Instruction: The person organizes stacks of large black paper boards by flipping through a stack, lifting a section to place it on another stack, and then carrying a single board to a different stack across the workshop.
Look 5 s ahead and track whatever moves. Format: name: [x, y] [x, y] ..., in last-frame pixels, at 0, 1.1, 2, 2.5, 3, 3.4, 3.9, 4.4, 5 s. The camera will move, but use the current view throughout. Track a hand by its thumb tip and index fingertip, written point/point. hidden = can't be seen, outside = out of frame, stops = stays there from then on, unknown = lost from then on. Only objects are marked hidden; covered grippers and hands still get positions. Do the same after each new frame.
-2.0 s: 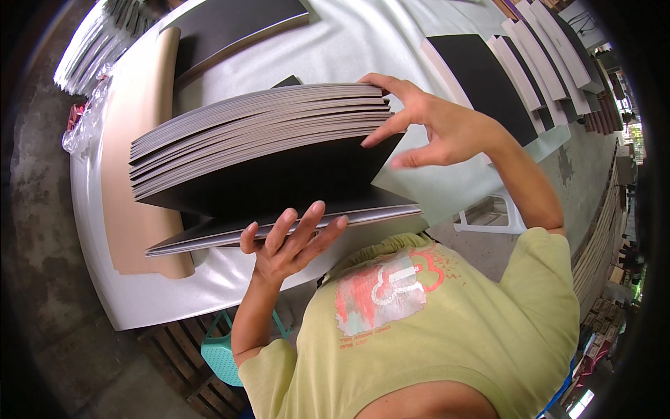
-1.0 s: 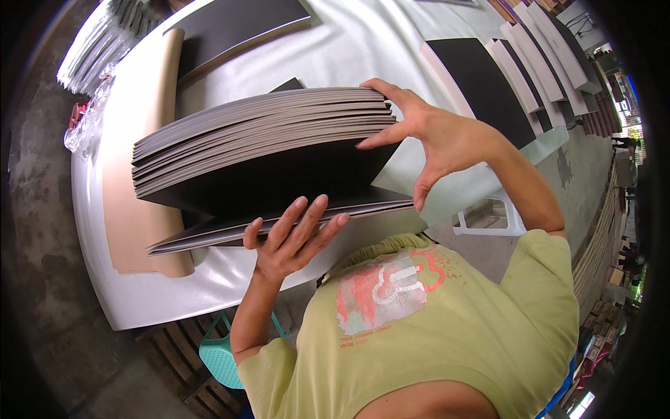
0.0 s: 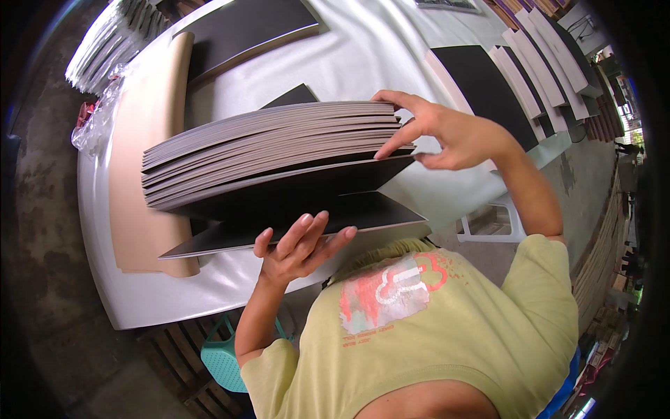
thick stack of black paper boards: [277, 154] [407, 136] [464, 152] [469, 128] [484, 103] [484, 95] [486, 97] [488, 96] [487, 92]
thin bunch of black paper boards: [293, 230] [303, 193] stops
left hand: [323, 223]/[350, 226] [290, 140]/[287, 85] [364, 96]/[379, 58] [374, 89]/[378, 94] [441, 86]/[437, 97] [441, 82]/[431, 94] [434, 83]/[436, 96] [432, 89]/[435, 97] [417, 137]/[381, 116]
right hand: [424, 175]/[383, 151] [477, 193]/[488, 173] [494, 235]/[519, 210] [523, 185]/[523, 180] [530, 91]/[530, 91] [521, 95]/[526, 80] [540, 133]/[535, 129] [518, 147]/[517, 142] [537, 166]/[537, 165]

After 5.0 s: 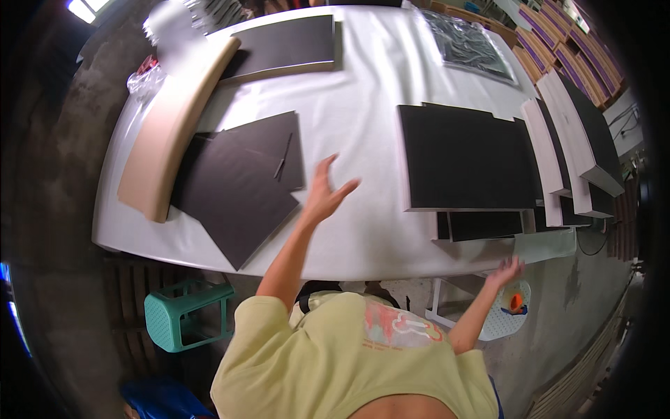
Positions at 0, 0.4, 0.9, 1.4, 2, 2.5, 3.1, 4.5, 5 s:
thin bunch of black paper boards: [232, 204] [236, 190] [242, 164] [242, 164] hidden hidden hidden hidden hidden
left hand: [358, 183]/[335, 156] [248, 214]/[232, 216] [309, 219]/[282, 202] [464, 382]/[478, 375] [541, 390]/[549, 385] [553, 341]/[556, 334] [591, 330]/[593, 324] [625, 295]/[624, 293] [618, 276]/[616, 274]
right hand: [517, 257]/[520, 257] [452, 349]/[455, 345] [378, 386]/[377, 384] [393, 413]/[392, 410] [495, 404]/[494, 407] [523, 390]/[522, 388] [557, 374]/[555, 372] [606, 326]/[604, 327] [626, 292]/[625, 291]

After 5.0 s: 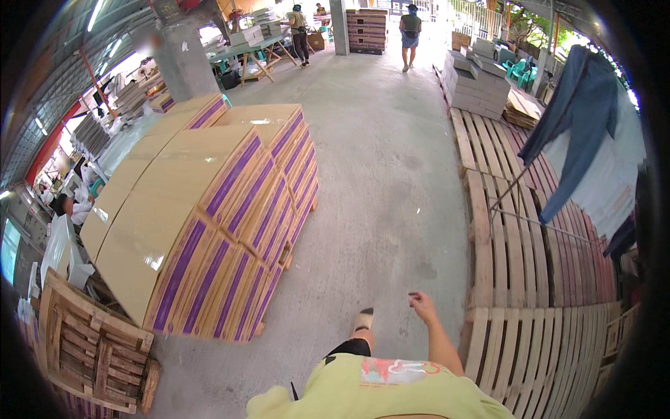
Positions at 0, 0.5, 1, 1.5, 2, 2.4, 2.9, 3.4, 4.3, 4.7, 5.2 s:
left hand: [291, 385]/[286, 382] [402, 172]/[397, 170] [377, 197]/[370, 202] [410, 96]/[406, 97] [409, 30]/[408, 25] [422, 25]/[419, 19] [435, 24]/[433, 19] [447, 30]/[446, 26] [478, 62]/[474, 69] [480, 65]/[475, 69] [485, 66]/[482, 72]
right hand: [412, 303]/[412, 297] [463, 275]/[462, 278] [444, 134]/[443, 134] [462, 157]/[462, 160] [449, 101]/[450, 103] [445, 89]/[446, 92] [460, 91]/[461, 93] [475, 66]/[475, 69] [483, 68]/[487, 71] [487, 69]/[487, 74] [490, 69]/[489, 74]

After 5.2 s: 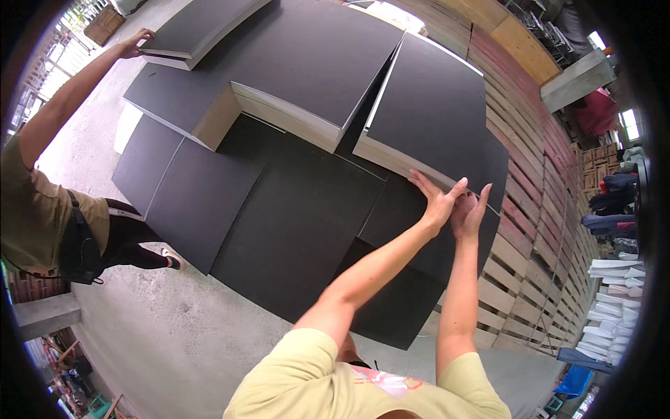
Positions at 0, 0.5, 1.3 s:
stack of black boards with white strip: [427, 115] [431, 113] [429, 227]
left hand: [453, 176]/[406, 171] [397, 156]/[354, 129] [364, 298]/[327, 267]
right hand: [490, 188]/[458, 176] [487, 189]/[456, 174] [466, 311]/[442, 295]

